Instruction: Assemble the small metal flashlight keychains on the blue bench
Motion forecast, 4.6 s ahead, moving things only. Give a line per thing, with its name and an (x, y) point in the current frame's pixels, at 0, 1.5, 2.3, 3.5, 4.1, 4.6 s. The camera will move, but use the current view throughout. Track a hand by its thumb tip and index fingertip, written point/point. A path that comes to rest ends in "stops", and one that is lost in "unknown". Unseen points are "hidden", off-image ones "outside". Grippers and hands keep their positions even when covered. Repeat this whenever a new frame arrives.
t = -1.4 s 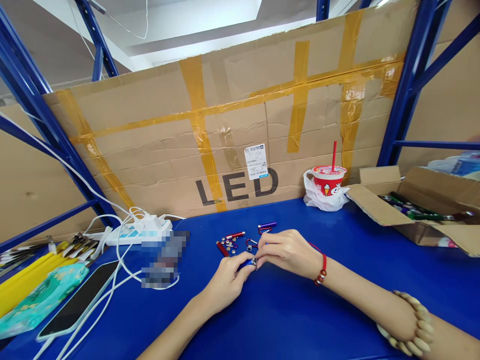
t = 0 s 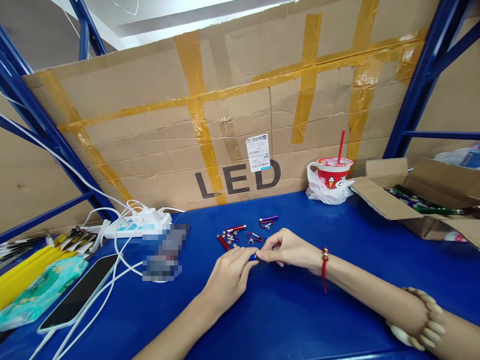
blue metal flashlight body: (253, 257) (235, 242) (237, 245) (247, 243) (244, 240) (246, 249)
left hand: (255, 260)/(260, 254) (247, 239)/(243, 245) (249, 243)/(246, 247) (253, 246)/(255, 246) (246, 242)/(248, 237) (253, 251)/(250, 243)
right hand: (254, 259)/(263, 262) (257, 247)/(257, 247) (255, 257)/(247, 248) (257, 238)/(252, 233) (255, 242)/(251, 240) (250, 251)/(244, 245)

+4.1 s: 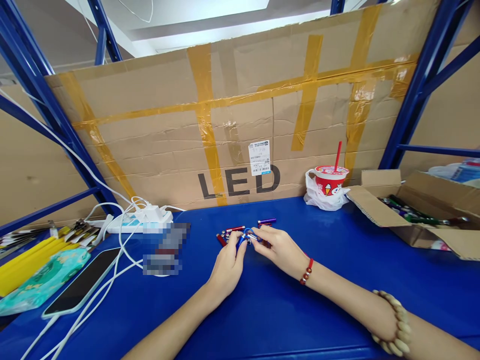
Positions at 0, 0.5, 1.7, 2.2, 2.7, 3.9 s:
blue metal flashlight body: (242, 239) (244, 248) (262, 211) (262, 211) (261, 208) (273, 193)
left hand: (245, 241)/(247, 236) (251, 249)/(248, 242) (215, 234)/(222, 232) (250, 216)/(258, 214) (258, 207)/(261, 207) (274, 199)/(273, 196)
right hand: (253, 240)/(249, 239) (247, 249)/(242, 243) (289, 205)/(281, 202) (312, 216)/(310, 215) (310, 223)/(315, 221) (313, 224)/(311, 221)

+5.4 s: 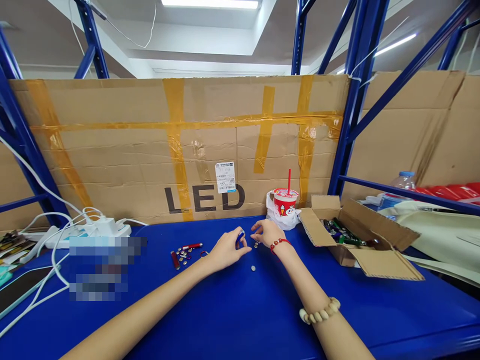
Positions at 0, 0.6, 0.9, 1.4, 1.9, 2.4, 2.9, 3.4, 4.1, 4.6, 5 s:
blue metal flashlight body: (239, 240) (194, 250) (186, 251) (182, 250) (184, 254) (181, 253) (189, 258) (187, 257) stops
slim blue and silver flashlight insert: (257, 244) (213, 252) (208, 251) (200, 250) (203, 250) (200, 253) (202, 251) (208, 256) (197, 256) (197, 258) (198, 252)
left hand: (249, 246)/(242, 242) (211, 249)/(207, 255) (203, 253)/(197, 254) (197, 245)/(192, 252) (202, 250)/(192, 254) (201, 248)/(192, 255) (206, 257)/(197, 261) (205, 251)/(196, 257) (198, 247)/(191, 256) (199, 249)/(190, 258) unknown
right hand: (253, 237)/(252, 232) (204, 265)/(201, 249) (202, 260)/(193, 256) (207, 248)/(204, 252) (205, 245)/(206, 250) (202, 250)/(205, 253) (205, 250)/(206, 250) (211, 257)/(202, 259) (201, 258)/(200, 257) (199, 260)/(197, 267) (204, 254)/(203, 266)

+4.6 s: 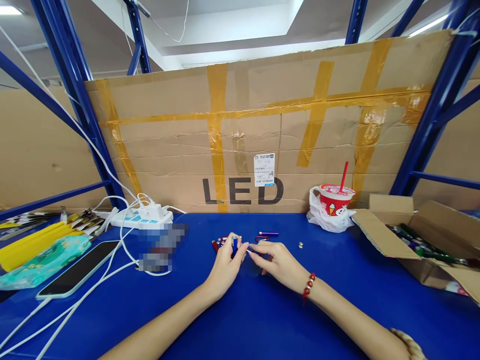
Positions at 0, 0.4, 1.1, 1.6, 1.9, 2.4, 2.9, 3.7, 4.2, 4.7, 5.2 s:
blue metal flashlight body: (235, 245) (235, 246) (236, 248) (248, 260) (248, 260) (242, 251) (248, 250) (246, 254) (245, 259) (242, 248) (246, 256)
slim blue and silver flashlight insert: (250, 252) (251, 246) (248, 247) (275, 247) (280, 252) stops
silver button battery: (301, 245) (301, 245) (301, 245) (299, 244) (298, 244) (297, 243) (288, 250) (251, 250) (246, 261) hidden hidden
right hand: (249, 253)/(245, 260) (254, 248)/(252, 260) (251, 246)/(240, 249) (277, 239)/(275, 243) (288, 247)/(285, 245) (299, 246)/(294, 244) (287, 252)/(288, 251) (254, 248)/(252, 250) (252, 256)/(252, 262) (282, 230)/(280, 230) (283, 241)/(280, 240)

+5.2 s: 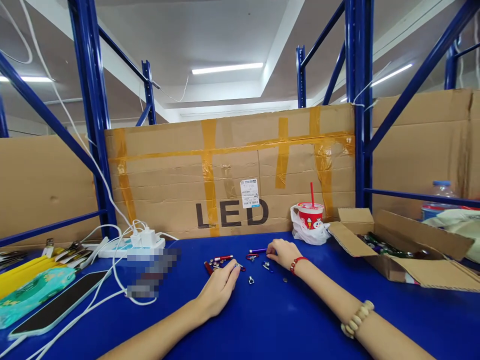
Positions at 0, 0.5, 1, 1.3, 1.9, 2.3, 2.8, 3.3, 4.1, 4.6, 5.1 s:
silver button battery: (285, 280) (285, 280) (285, 280) (285, 280) (285, 280) (285, 280) (277, 279) (255, 257) (240, 266) hidden hidden
silver button battery: hidden (272, 257) (264, 251) (241, 263) (240, 270) hidden hidden hidden hidden hidden hidden
left hand: (239, 266)/(234, 281) (231, 261)/(228, 281) (237, 266)/(237, 277) (242, 274)/(241, 278) (243, 274)/(243, 278) (241, 270)/(239, 273) (241, 272)/(237, 271) (244, 276)/(242, 274) (241, 271)/(240, 272) (238, 268)/(237, 275) (240, 274)/(240, 277)
right hand: (270, 255)/(269, 255) (271, 258)/(273, 256) (263, 252)/(265, 250) (243, 262)/(240, 262) (243, 271)/(242, 273) (256, 252)/(257, 253) (277, 280)/(277, 279) (258, 262)/(256, 265) (241, 269)/(237, 265) (246, 282)/(245, 280) (249, 281)/(246, 278)

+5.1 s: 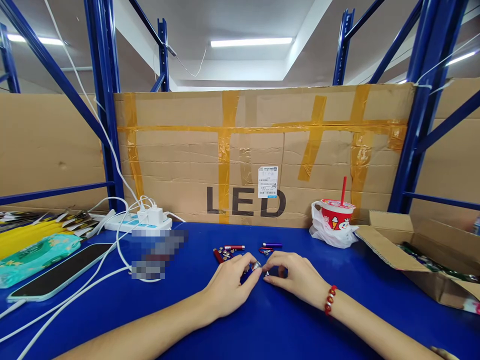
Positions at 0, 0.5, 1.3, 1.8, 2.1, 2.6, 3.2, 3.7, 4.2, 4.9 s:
right hand: (266, 278)/(261, 274) (267, 276)/(264, 273) (271, 272)/(264, 270) (278, 233)/(271, 242) (279, 234)/(272, 239) (271, 246)/(266, 240) (269, 253)/(266, 243) (267, 257)/(265, 244) (281, 241)/(298, 259) (264, 260)/(264, 246)

